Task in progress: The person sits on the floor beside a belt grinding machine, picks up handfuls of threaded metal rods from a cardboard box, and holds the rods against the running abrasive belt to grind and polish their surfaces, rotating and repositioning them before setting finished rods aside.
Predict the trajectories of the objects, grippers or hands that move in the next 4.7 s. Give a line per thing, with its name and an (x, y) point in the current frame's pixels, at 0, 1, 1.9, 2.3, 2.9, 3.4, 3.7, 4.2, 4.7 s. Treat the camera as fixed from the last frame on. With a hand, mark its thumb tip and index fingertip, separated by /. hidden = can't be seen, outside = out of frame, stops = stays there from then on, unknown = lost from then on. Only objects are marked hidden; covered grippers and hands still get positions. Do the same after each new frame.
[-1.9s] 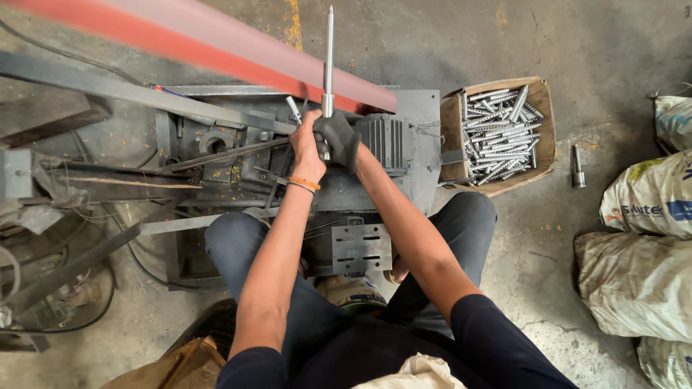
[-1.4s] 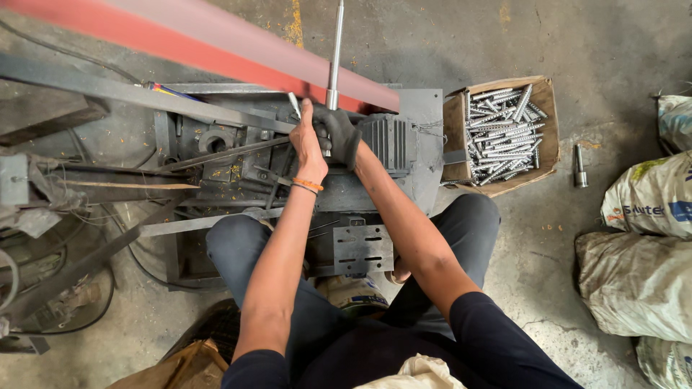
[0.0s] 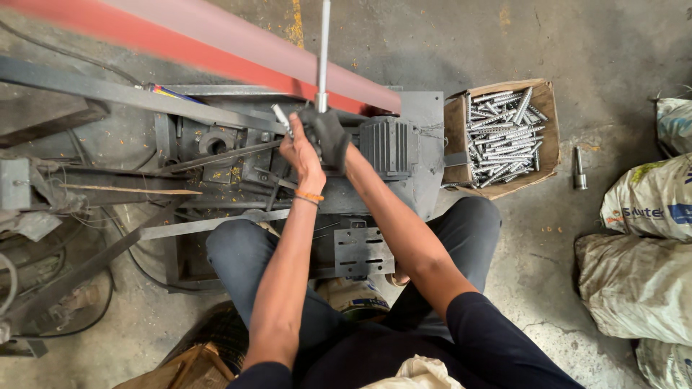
steel mandrel tool with handle: (321, 103) (329, 155) (388, 229) (382, 227) (350, 148) (329, 144) (324, 120) (321, 95) (309, 114)
perforated silver metal rod: (324, 45) (309, 98) (258, 108) (297, 112) (347, 106) (326, 96) (322, 71) (320, 44) (294, 56)
perforated silver metal rod: (285, 124) (292, 183) (237, 128) (274, 128) (332, 158) (306, 155) (299, 131) (293, 107) (280, 132)
left hand: (292, 116)/(309, 131) (288, 164)/(304, 179) (271, 108)/(273, 117) (315, 119)/(318, 131) (348, 157)/(349, 171) (327, 155)/(328, 163) (321, 131)/(319, 144) (320, 103)/(314, 120) (306, 123)/(307, 134)
right hand: (299, 122)/(305, 132) (318, 182)/(318, 187) (399, 240)/(385, 255) (387, 232)/(383, 252) (334, 166)/(337, 174) (314, 171)/(317, 176) (306, 141)/(312, 148) (302, 116)/(310, 124) (302, 143)/(312, 149)

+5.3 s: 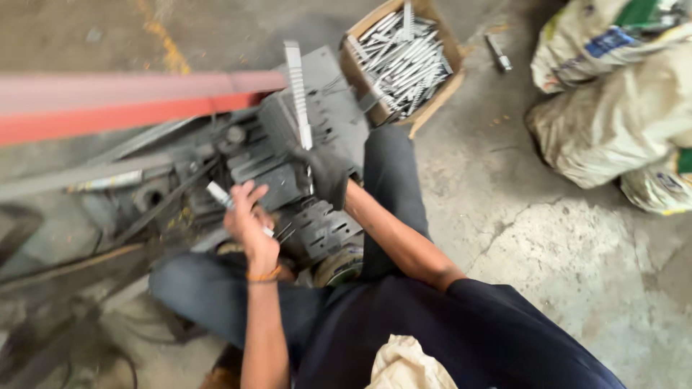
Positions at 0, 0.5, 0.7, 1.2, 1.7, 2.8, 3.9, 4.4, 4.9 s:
steel mandrel tool with handle: (306, 138) (363, 107) (329, 163) (314, 205) (268, 143) (260, 145) (249, 143) (241, 137) (231, 125)
perforated silver metal rod: (238, 209) (229, 197) (207, 180) (148, 156) (235, 105) (232, 106) (222, 103) (214, 96) (206, 82)
left hand: (236, 191)/(251, 188) (208, 181)/(222, 177) (165, 166)/(178, 156) (119, 146)/(140, 135) (268, 149)/(280, 140) (261, 154)/(271, 154) (248, 154)/(256, 153) (242, 147)/(249, 146) (231, 134)/(238, 135)
right hand: (294, 143)/(301, 161) (353, 112)/(351, 114) (328, 168)/(326, 187) (310, 216)/(320, 222) (268, 165)/(278, 169) (257, 163)/(267, 166) (247, 164)/(254, 173) (240, 163)/(245, 167) (232, 154)/(234, 156)

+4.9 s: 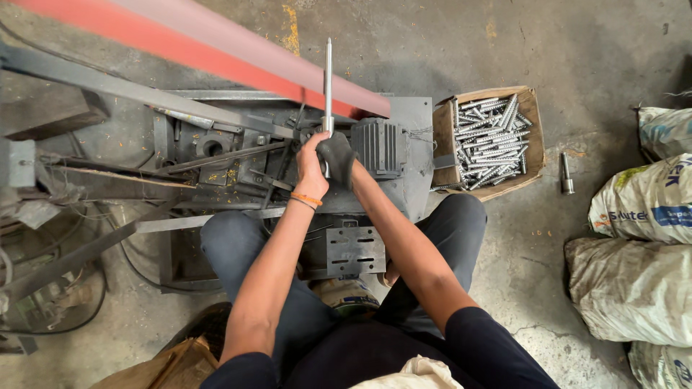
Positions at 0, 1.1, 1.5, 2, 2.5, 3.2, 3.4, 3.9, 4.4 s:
steel mandrel tool with handle: (328, 124) (328, 105) (328, 104) (322, 101) (326, 140) (316, 154) (323, 156) (328, 164) (389, 217)
perforated silver metal rod: (329, 80) (333, 59) (333, 57) (327, 53) (328, 94) (314, 105) (326, 109) (294, 107) (261, 93)
left hand: (325, 133)/(327, 135) (324, 111)/(323, 122) (323, 109)/(318, 125) (316, 107)/(313, 119) (317, 145)/(319, 154) (307, 160)/(310, 169) (312, 159)/(315, 168) (294, 159)/(283, 141) (258, 105)/(252, 85)
right hand: (314, 149)/(314, 151) (305, 132)/(307, 136) (304, 122)/(313, 128) (299, 139)/(301, 136) (304, 180)/(302, 167) (301, 193)/(297, 181) (305, 191)/(302, 182) (315, 182)/(326, 180) (369, 231)/(387, 237)

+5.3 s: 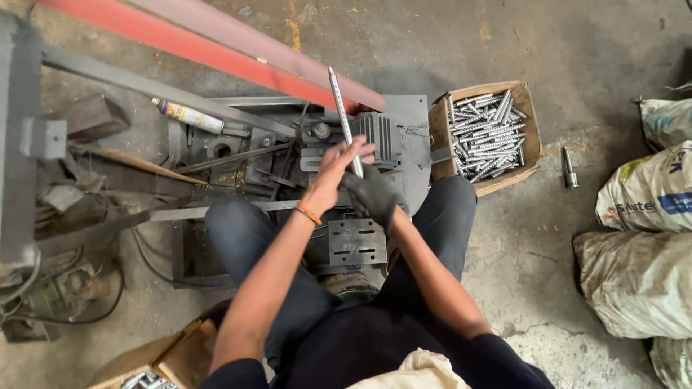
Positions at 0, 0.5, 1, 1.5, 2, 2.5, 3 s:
steel mandrel tool with handle: (357, 165) (334, 144) (330, 144) (330, 142) (322, 113) (317, 96) (317, 105)
perforated silver metal rod: (342, 112) (331, 105) (328, 104) (327, 103) (322, 73) (318, 55) (317, 62)
left hand: (355, 142)/(366, 143) (338, 150)/(341, 152) (332, 149)/(335, 152) (328, 146)/(332, 148) (322, 118)/(326, 122) (318, 102)/(319, 106) (316, 110)/(316, 116)
right hand: (343, 176)/(353, 188) (322, 160)/(322, 167) (318, 161)/(318, 168) (315, 158)/(317, 166) (304, 129)/(307, 133) (297, 126)/(298, 119) (295, 125)/(298, 127)

